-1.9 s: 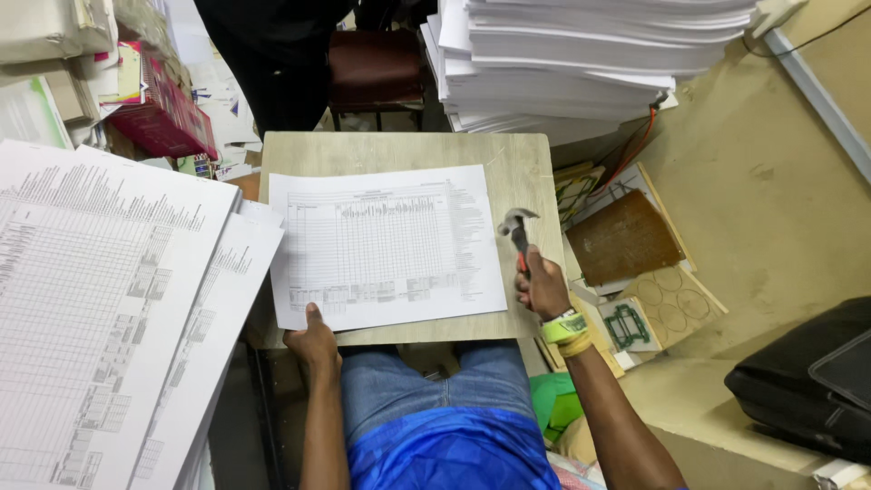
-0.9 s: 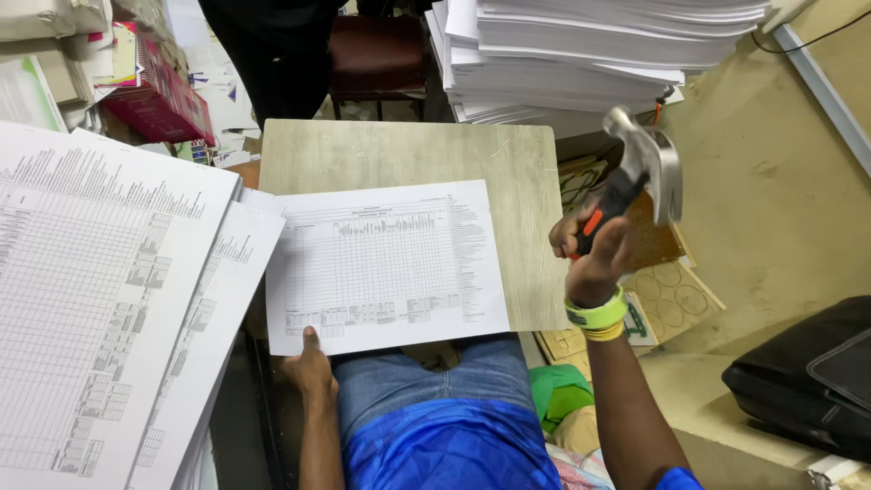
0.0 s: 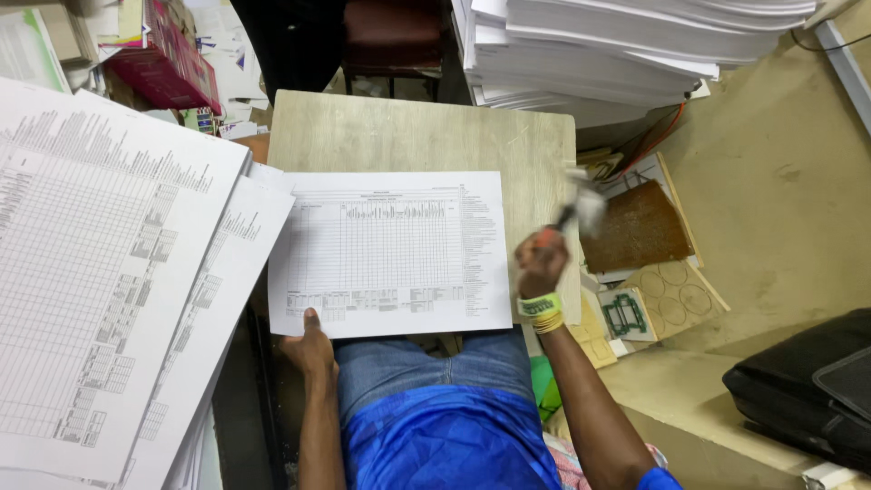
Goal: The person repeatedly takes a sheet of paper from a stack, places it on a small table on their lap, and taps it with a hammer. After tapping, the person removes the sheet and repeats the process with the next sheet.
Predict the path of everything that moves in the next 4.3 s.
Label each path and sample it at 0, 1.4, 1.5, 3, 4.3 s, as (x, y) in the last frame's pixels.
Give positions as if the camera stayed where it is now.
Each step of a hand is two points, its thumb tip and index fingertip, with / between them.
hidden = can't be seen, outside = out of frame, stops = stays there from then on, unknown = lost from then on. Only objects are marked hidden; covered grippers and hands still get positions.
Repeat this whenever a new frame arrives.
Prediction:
claw hammer with black and orange handle: (565, 220) (571, 207) (613, 191) (515, 202) (544, 269)
left hand: (314, 312)/(302, 314) (308, 303)/(297, 311) (309, 303)/(298, 311) (304, 300)/(295, 307) (457, 334)/(458, 290)
right hand: (568, 241)/(542, 244) (585, 214)/(556, 226) (627, 212)/(584, 214) (509, 231)/(507, 223) (538, 279)/(531, 292)

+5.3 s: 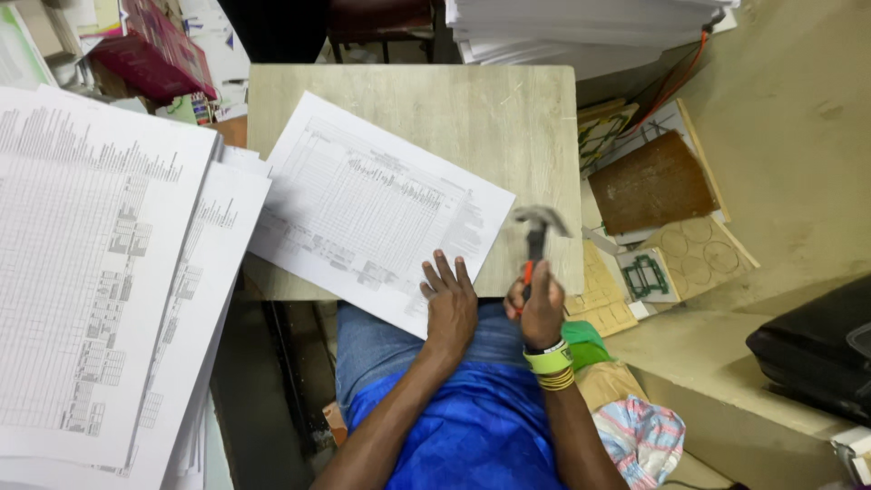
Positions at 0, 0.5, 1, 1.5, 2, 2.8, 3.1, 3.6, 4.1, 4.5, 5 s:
claw hammer with black and orange handle: (535, 248) (598, 275) (512, 256) (540, 250) (525, 230) (562, 237) (523, 255) (598, 263) (551, 273) (506, 250) (552, 207)
right hand: (544, 265)/(516, 281) (580, 285)/(540, 283) (531, 265)/(504, 298) (534, 259)/(518, 280) (498, 247)/(506, 250) (579, 256)/(543, 262) (537, 263)/(516, 284) (601, 283)/(559, 281) (556, 290)/(526, 285) (531, 261)/(506, 282) (517, 206)/(525, 222)

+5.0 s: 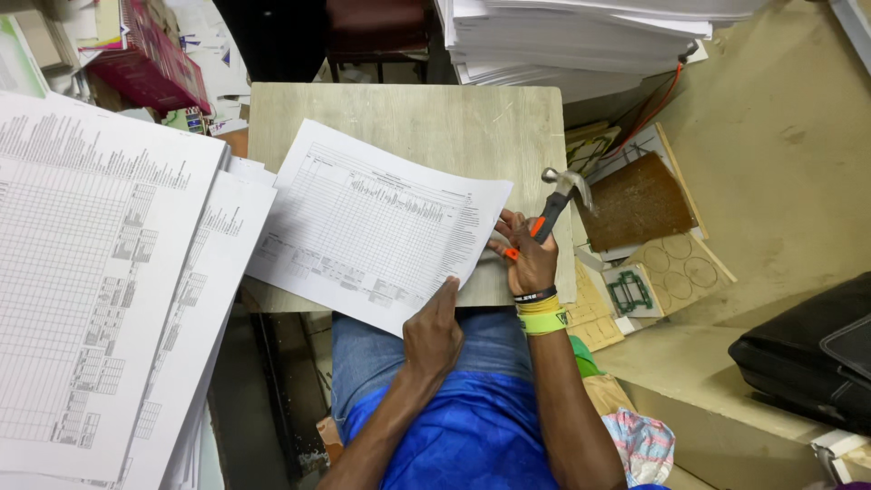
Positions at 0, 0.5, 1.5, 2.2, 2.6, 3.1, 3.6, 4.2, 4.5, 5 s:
claw hammer with black and orange handle: (548, 214) (539, 203) (530, 203) (521, 220) (548, 246) (551, 276) (545, 274) (582, 270) (545, 270) (575, 270)
left hand: (445, 302)/(457, 278) (448, 298)/(459, 279) (456, 301)/(467, 283) (458, 304)/(471, 288) (454, 305)/(464, 287) (474, 317)/(477, 296) stops
right hand: (515, 212)/(522, 228) (492, 212)/(513, 221) (488, 220)/(505, 225) (488, 230)/(495, 231) (535, 250)/(523, 270) (576, 279)/(539, 294) (563, 280)/(534, 292) (601, 287)/(558, 291) (563, 273)/(534, 296) (596, 282)/(557, 297)

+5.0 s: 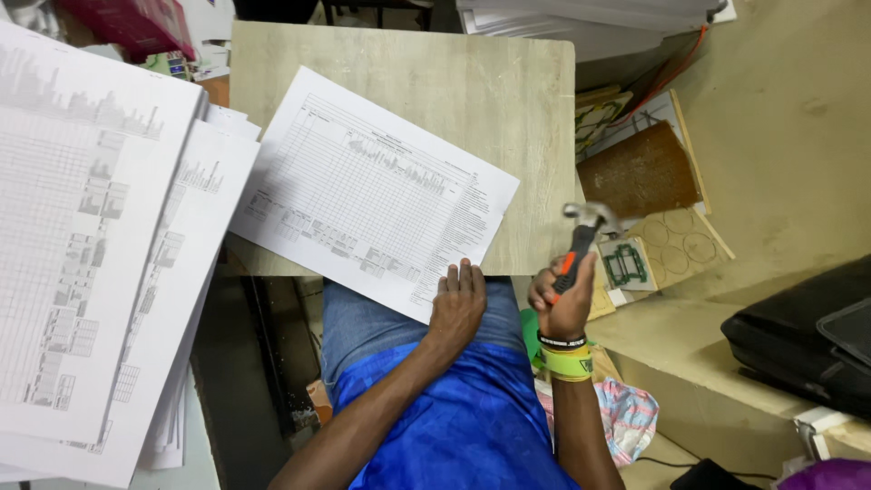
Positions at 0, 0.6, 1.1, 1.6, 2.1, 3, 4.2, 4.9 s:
claw hammer with black and orange handle: (577, 248) (563, 251) (568, 239) (577, 224) (579, 237) (575, 254) (575, 266) (599, 260)
white printed form sheet: (373, 193) (368, 205) (391, 178) (391, 182) (388, 176) (388, 157) outside (20, 187)
left hand: (473, 288)/(476, 269) (377, 322)/(364, 319) (397, 245)/(400, 262) (398, 248)/(400, 261) (401, 240)/(401, 254) (398, 235)/(400, 242) (126, 289)/(154, 283) outside
right hand: (598, 260)/(557, 275) (574, 260)/(544, 280) (572, 251)/(552, 259) (586, 231)/(557, 248) (598, 251)/(559, 268) (584, 269)/(553, 286) (572, 272)/(553, 291) (585, 273)/(570, 293)

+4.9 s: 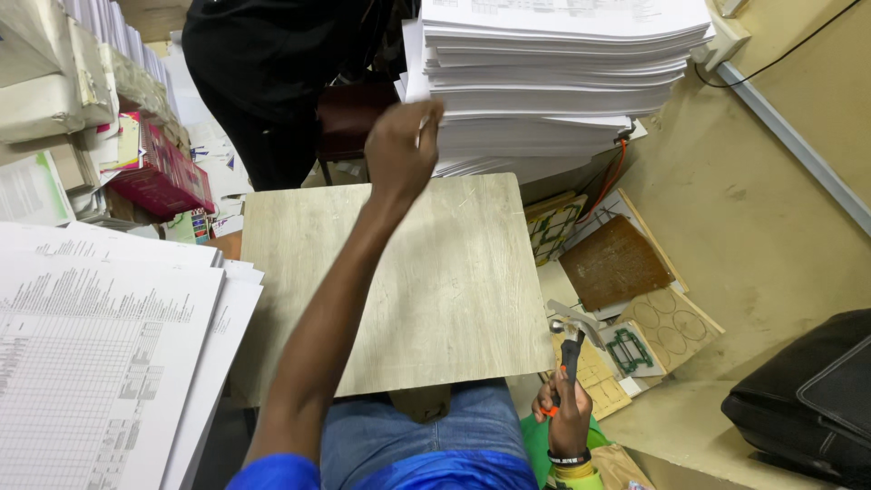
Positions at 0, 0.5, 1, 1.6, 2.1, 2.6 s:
claw hammer with black and orange handle: (569, 357) (583, 371) (580, 362) (566, 369) (527, 316) (572, 309)
white printed form sheet: (563, 11) outside (457, 46) (310, 192) (372, 269) (373, 267)
left hand: (434, 113)/(437, 109) (427, 7)/(430, 17) (490, 89)/(516, 53) (284, 244)/(270, 277) (319, 320)/(318, 322) (327, 328)/(316, 335)
right hand: (559, 371)/(550, 391) (570, 378)/(560, 393) (566, 374)/(559, 392) (552, 380)/(549, 401) (529, 336)/(514, 341) (569, 329)/(546, 333)

